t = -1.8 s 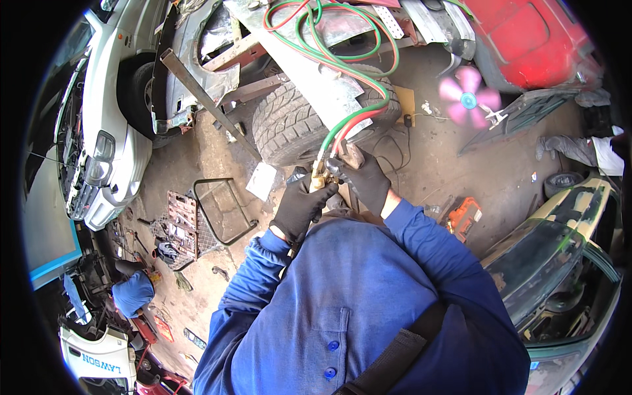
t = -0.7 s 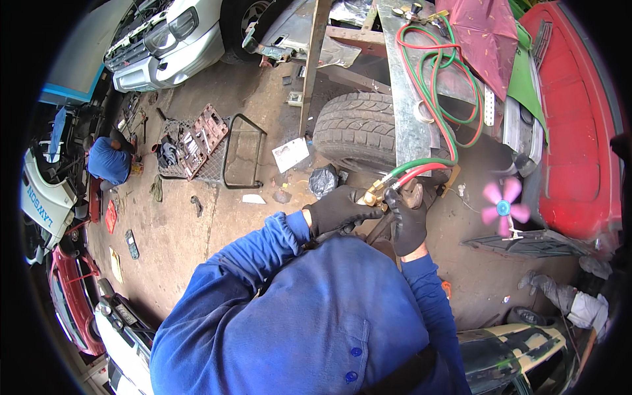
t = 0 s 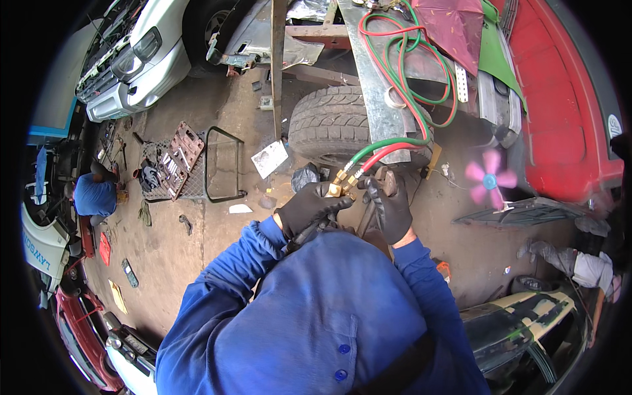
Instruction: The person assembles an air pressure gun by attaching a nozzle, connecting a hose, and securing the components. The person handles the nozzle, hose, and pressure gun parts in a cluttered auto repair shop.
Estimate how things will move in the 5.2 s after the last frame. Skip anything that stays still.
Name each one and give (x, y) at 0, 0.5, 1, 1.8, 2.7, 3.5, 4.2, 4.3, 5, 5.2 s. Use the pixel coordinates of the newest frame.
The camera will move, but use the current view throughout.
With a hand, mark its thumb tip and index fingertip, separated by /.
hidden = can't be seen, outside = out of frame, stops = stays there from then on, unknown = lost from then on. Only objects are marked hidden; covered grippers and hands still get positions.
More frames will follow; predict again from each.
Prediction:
brass gas torch: (335, 190) (331, 187) (337, 190) (329, 185) (314, 244) (273, 277) (243, 288) (241, 288) (240, 288) (239, 299)
red and green twin hose: (410, 102) (416, 107) (417, 107) (425, 110) (414, 119) (298, 118) (221, 178) (217, 180) (232, 180) (226, 187)
metal adjustable wrench: (368, 209) (376, 193) (368, 191) (353, 182) (335, 229) (310, 267) (282, 291) (285, 290) (278, 293) (279, 293)
left hand: (351, 202)/(344, 206) (345, 194)/(342, 198) (349, 198)/(348, 197) (342, 192)/(342, 191) (326, 248)/(327, 242) (281, 285)/(285, 275) (250, 298)/(254, 287) (246, 295)/(252, 289) (238, 290)/(250, 291) (234, 290)/(247, 293)
right hand: (372, 184)/(369, 171) (361, 187)/(359, 180) (355, 184)/(350, 178) (347, 180)/(347, 174) (328, 232)/(325, 222) (285, 261)/(285, 253) (257, 274)/(259, 267) (256, 275)/(259, 268) (252, 275)/(254, 272) (254, 276)/(254, 267)

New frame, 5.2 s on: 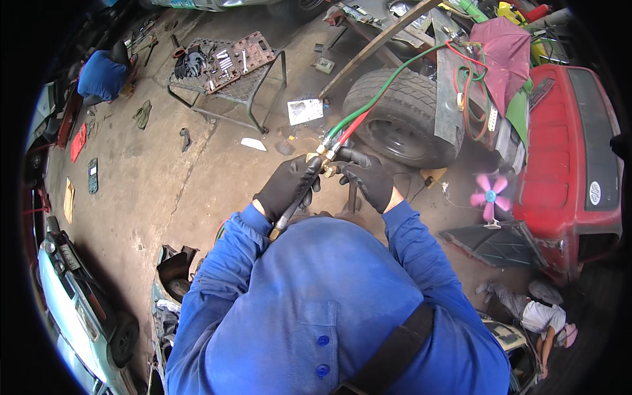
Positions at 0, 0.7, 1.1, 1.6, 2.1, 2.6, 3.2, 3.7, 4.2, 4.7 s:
brass gas torch: (310, 178) (323, 168) (317, 179) (323, 181) (323, 172) (310, 174) (306, 169) (316, 167) stops
red and green twin hose: (420, 57) (416, 58) (435, 62) (424, 67) (422, 59) (420, 61) (412, 59) stops
metal adjustable wrench: (353, 190) (356, 193) (350, 193) (347, 196) (351, 195) (356, 189) (339, 168) (334, 166) (332, 167) (341, 173)
left hand: (321, 159)/(321, 176) (331, 166)/(325, 176) (322, 160)/(321, 183) (329, 173)/(327, 184) (327, 170)/(322, 183) (319, 160)/(318, 175) (315, 160)/(314, 171) (325, 167)/(321, 174) stops
right hand: (338, 159)/(332, 156) (340, 162)/(335, 164) (339, 160)/(332, 163) (334, 165)/(326, 167) (337, 165)/(331, 170) (348, 157)/(341, 164) (343, 176)/(346, 164) (341, 175)/(340, 166) (338, 176)/(337, 168) (344, 182)/(343, 168)

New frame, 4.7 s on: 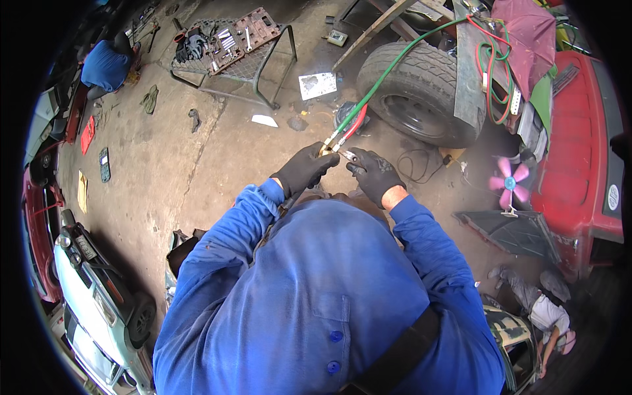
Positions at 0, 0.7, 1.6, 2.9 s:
brass gas torch: (324, 153) (323, 157) (300, 176) (478, 117)
metal adjustable wrench: (351, 157) (338, 152) (346, 136) (280, 206)
left hand: (334, 157)/(329, 162) (326, 163)/(315, 156) (309, 178)/(305, 170) (269, 220)/(265, 221)
right hand: (354, 168)/(354, 152) (341, 162)/(349, 150) (348, 153)/(347, 143) (480, 97)/(482, 97)

